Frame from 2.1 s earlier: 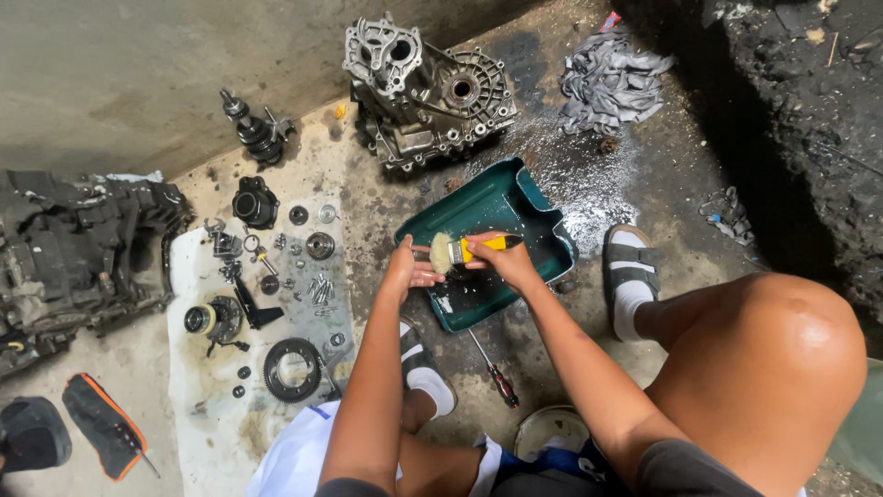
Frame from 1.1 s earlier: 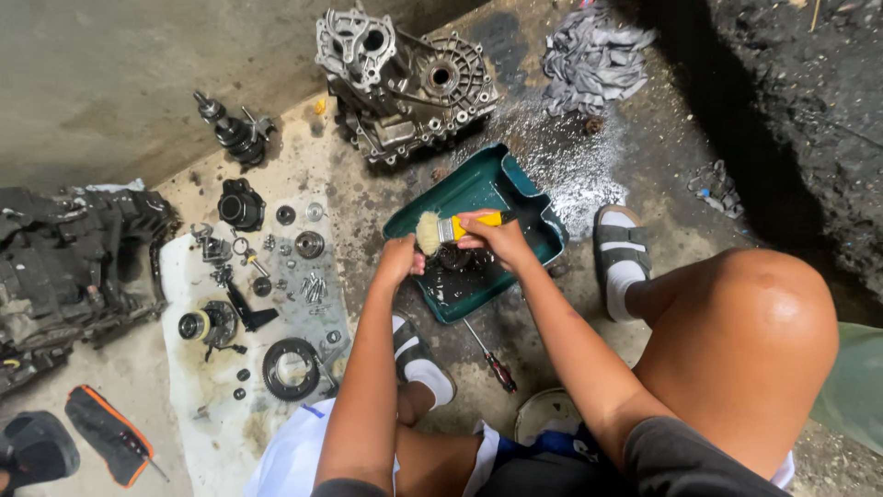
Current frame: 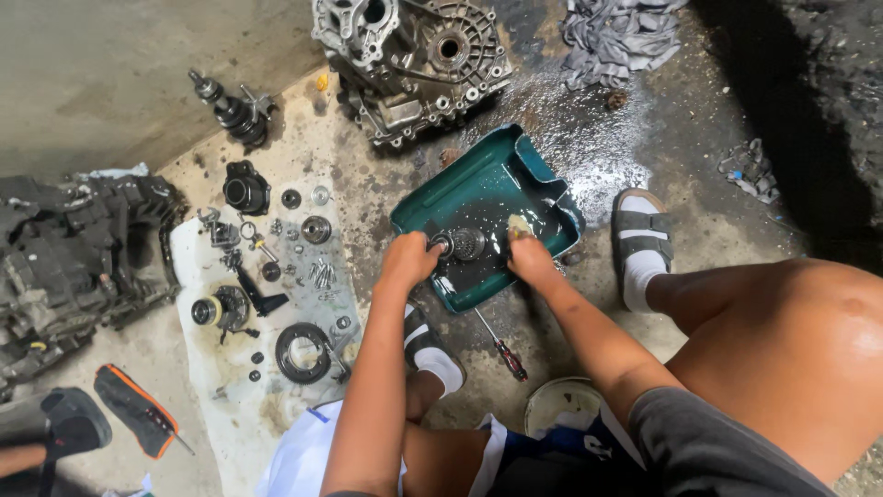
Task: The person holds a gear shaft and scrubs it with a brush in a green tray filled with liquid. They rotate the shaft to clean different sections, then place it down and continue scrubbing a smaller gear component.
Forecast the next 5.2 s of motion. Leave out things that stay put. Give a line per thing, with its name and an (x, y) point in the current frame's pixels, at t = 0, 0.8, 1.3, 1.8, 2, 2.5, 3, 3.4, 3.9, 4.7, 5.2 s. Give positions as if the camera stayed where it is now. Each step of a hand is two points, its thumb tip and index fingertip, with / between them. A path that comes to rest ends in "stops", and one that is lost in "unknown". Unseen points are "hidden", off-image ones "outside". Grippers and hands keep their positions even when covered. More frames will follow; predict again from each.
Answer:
yellow-handled paint brush: (519, 233) (500, 239) (501, 255) (509, 245) (499, 216) (460, 218) (461, 218) (456, 204) (478, 212) (465, 212) (515, 192)
metal gear shaft: (457, 244) (458, 242) (462, 239) (456, 241) (448, 237) (435, 238) (440, 243) (441, 232) (455, 234) (447, 235) (459, 224)
left hand: (445, 245)/(427, 249) (450, 230)/(434, 234) (459, 241)/(445, 234) (438, 226)/(433, 249) (417, 201)/(436, 224) (412, 196)/(446, 213) (426, 193)/(461, 205) (407, 183)/(440, 214) (433, 191)/(443, 203) (423, 195)/(433, 214) (448, 217)/(435, 220)
right hand: (505, 256)/(504, 219) (486, 221)/(490, 212) (488, 249)/(487, 246) (495, 219)/(493, 222) (491, 192)/(485, 188) (455, 200)/(446, 195) (457, 195)/(450, 191) (457, 179)/(448, 177) (475, 187)/(469, 185) (458, 192)/(455, 188) (500, 174)/(502, 170)

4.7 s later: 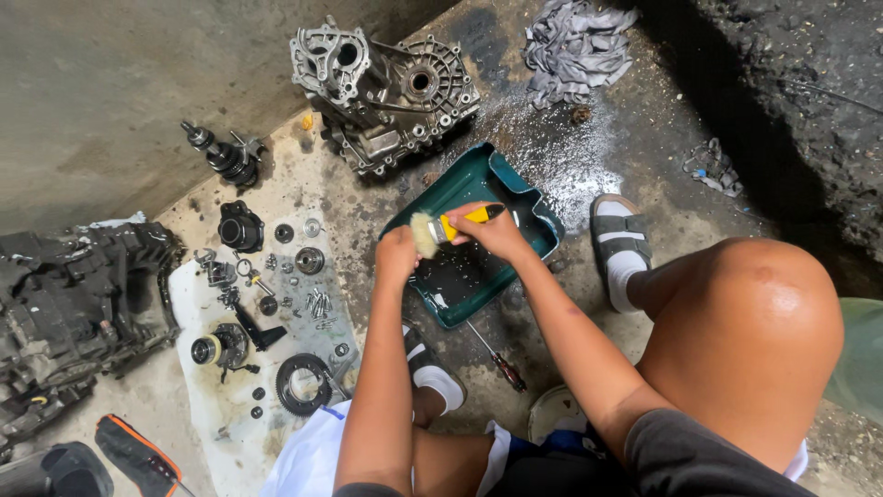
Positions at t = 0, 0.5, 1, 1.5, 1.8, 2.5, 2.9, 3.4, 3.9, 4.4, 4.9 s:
yellow-handled paint brush: (446, 228) (492, 206) (505, 244) (499, 244) (486, 227) (480, 227) (499, 221) (496, 226) (471, 228) (512, 246) (484, 234)
metal gear shaft: (433, 253) (444, 241) (452, 247) (446, 250) (443, 252) (443, 252) (449, 253) (455, 255) (459, 254) (458, 247) (448, 256)
left hand: (406, 216)/(418, 233) (433, 236)/(421, 240) (445, 248)/(431, 256) (445, 259)/(431, 265) (443, 253)/(431, 262) (444, 254)/(432, 257) (446, 258)/(438, 260) (443, 261)/(446, 260) (447, 262)/(450, 261) (445, 256)/(446, 258) (449, 262)/(437, 257)
right hand: (437, 210)/(434, 206) (476, 190)/(479, 186) (492, 249)/(491, 239) (487, 255)/(484, 251) (472, 215)/(470, 208) (470, 214)/(470, 209) (481, 207)/(479, 197) (477, 208)/(477, 199) (462, 209)/(460, 204) (504, 258)/(490, 230) (469, 221)/(464, 216)

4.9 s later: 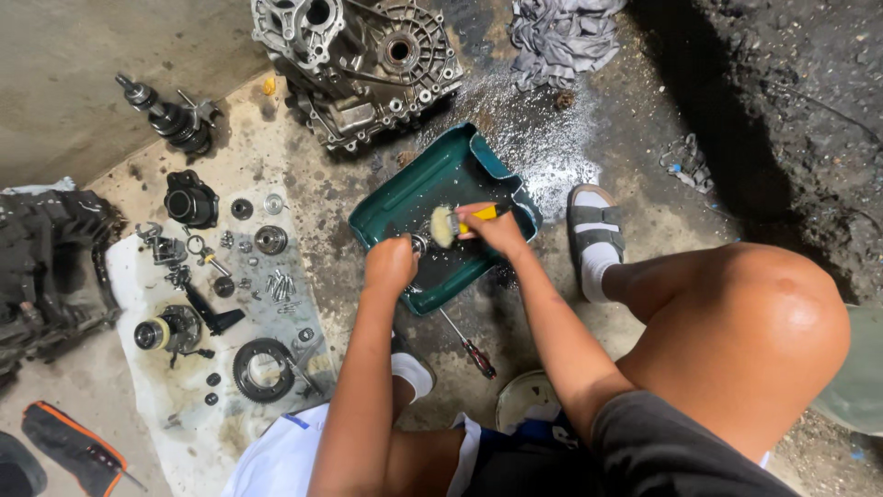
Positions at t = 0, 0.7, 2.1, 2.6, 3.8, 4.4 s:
yellow-handled paint brush: (462, 221) (455, 216) (490, 224) (470, 221) (476, 240) (488, 222)
metal gear shaft: (424, 242) (420, 243) (426, 230) (416, 256) stops
left hand: (424, 249)/(412, 242) (422, 240)/(402, 249) (418, 236)/(403, 247) (395, 252)/(392, 269) (406, 260)/(400, 279) (392, 255)/(383, 272)
right hand: (447, 206)/(441, 200) (441, 204)/(435, 199) (472, 220)/(472, 210) (471, 239)/(469, 199) (489, 221)/(503, 194) (463, 209)/(473, 210)

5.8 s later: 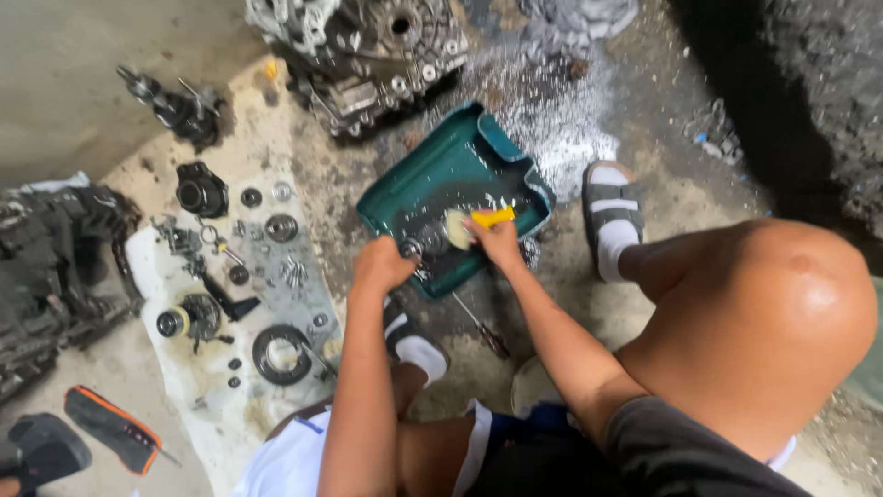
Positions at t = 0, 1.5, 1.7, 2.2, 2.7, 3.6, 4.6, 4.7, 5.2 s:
yellow-handled paint brush: (476, 224) (483, 221) (484, 229) (487, 214) (451, 230) (449, 222) (454, 215) (468, 206) (487, 215)
left hand: (417, 255)/(396, 252) (415, 261)/(399, 256) (415, 263)/(402, 258) (424, 267)/(411, 263) (412, 246)/(393, 252) (419, 246)/(400, 251) (410, 232)/(394, 246) (415, 240)/(396, 249) (412, 240)/(398, 244)
right hand: (451, 211)/(460, 202) (479, 235)/(481, 212) (481, 247)/(481, 218) (475, 211)/(476, 206) (430, 226)/(424, 209) (440, 210)/(437, 195) (440, 202)/(440, 185) (450, 192)/(455, 179) (478, 232)/(477, 207)

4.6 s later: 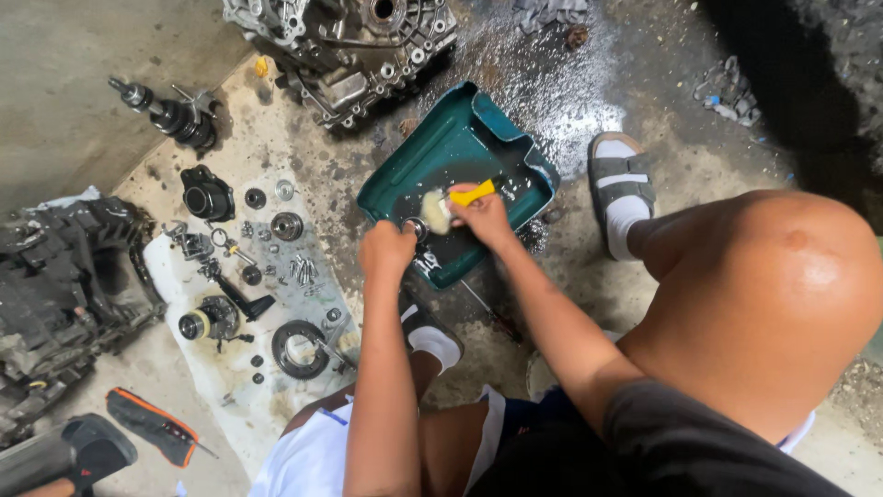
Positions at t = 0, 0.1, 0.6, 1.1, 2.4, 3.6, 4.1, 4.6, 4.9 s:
yellow-handled paint brush: (454, 203) (468, 193) (491, 199) (451, 247) (444, 193) (449, 208) (463, 179) (454, 198) (479, 204)
metal gear shaft: (418, 228) (428, 223) (425, 221) (425, 218) (403, 211) (408, 221) (419, 211) stops
left hand: (412, 223)/(397, 238) (418, 231)/(399, 241) (414, 231)/(401, 236) (411, 223)/(397, 230) (397, 209)/(381, 212) (396, 211)/(385, 241) (408, 216)/(389, 214) (405, 202)/(401, 226) (403, 207)/(404, 227)
right hand: (438, 191)/(438, 174) (448, 180)/(452, 165) (482, 217)/(480, 191) (453, 258)/(439, 230) (430, 181)/(426, 170) (445, 191)/(440, 178) (441, 170)/(439, 160) (443, 181)/(440, 170) (465, 198)/(464, 185)

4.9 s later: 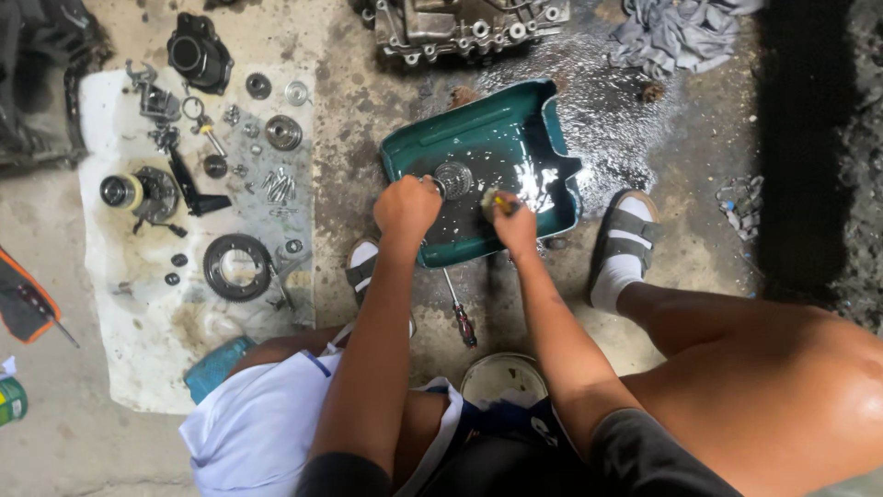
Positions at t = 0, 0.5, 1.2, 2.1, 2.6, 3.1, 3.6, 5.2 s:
yellow-handled paint brush: (499, 203) (434, 232) hidden (477, 173) (477, 162) (507, 169) (485, 171) (633, 67)
metal gear shaft: (446, 182) (442, 178) (451, 175) (433, 181) (438, 175) (450, 175) (445, 160) (457, 156)
left hand: (434, 173)/(421, 192) (436, 177)/(422, 189) (446, 183)/(439, 190) (435, 177)/(416, 187) (448, 174)/(424, 184) (450, 171)/(428, 158) (449, 142)/(426, 148) (464, 140)/(452, 146)
right hand: (490, 191)/(493, 178) (422, 231)/(421, 210) (411, 240)/(419, 234) (464, 160)/(465, 143) (465, 150)/(469, 132) (489, 144)/(496, 129) (492, 157)/(492, 143) (614, 99)/(632, 44)

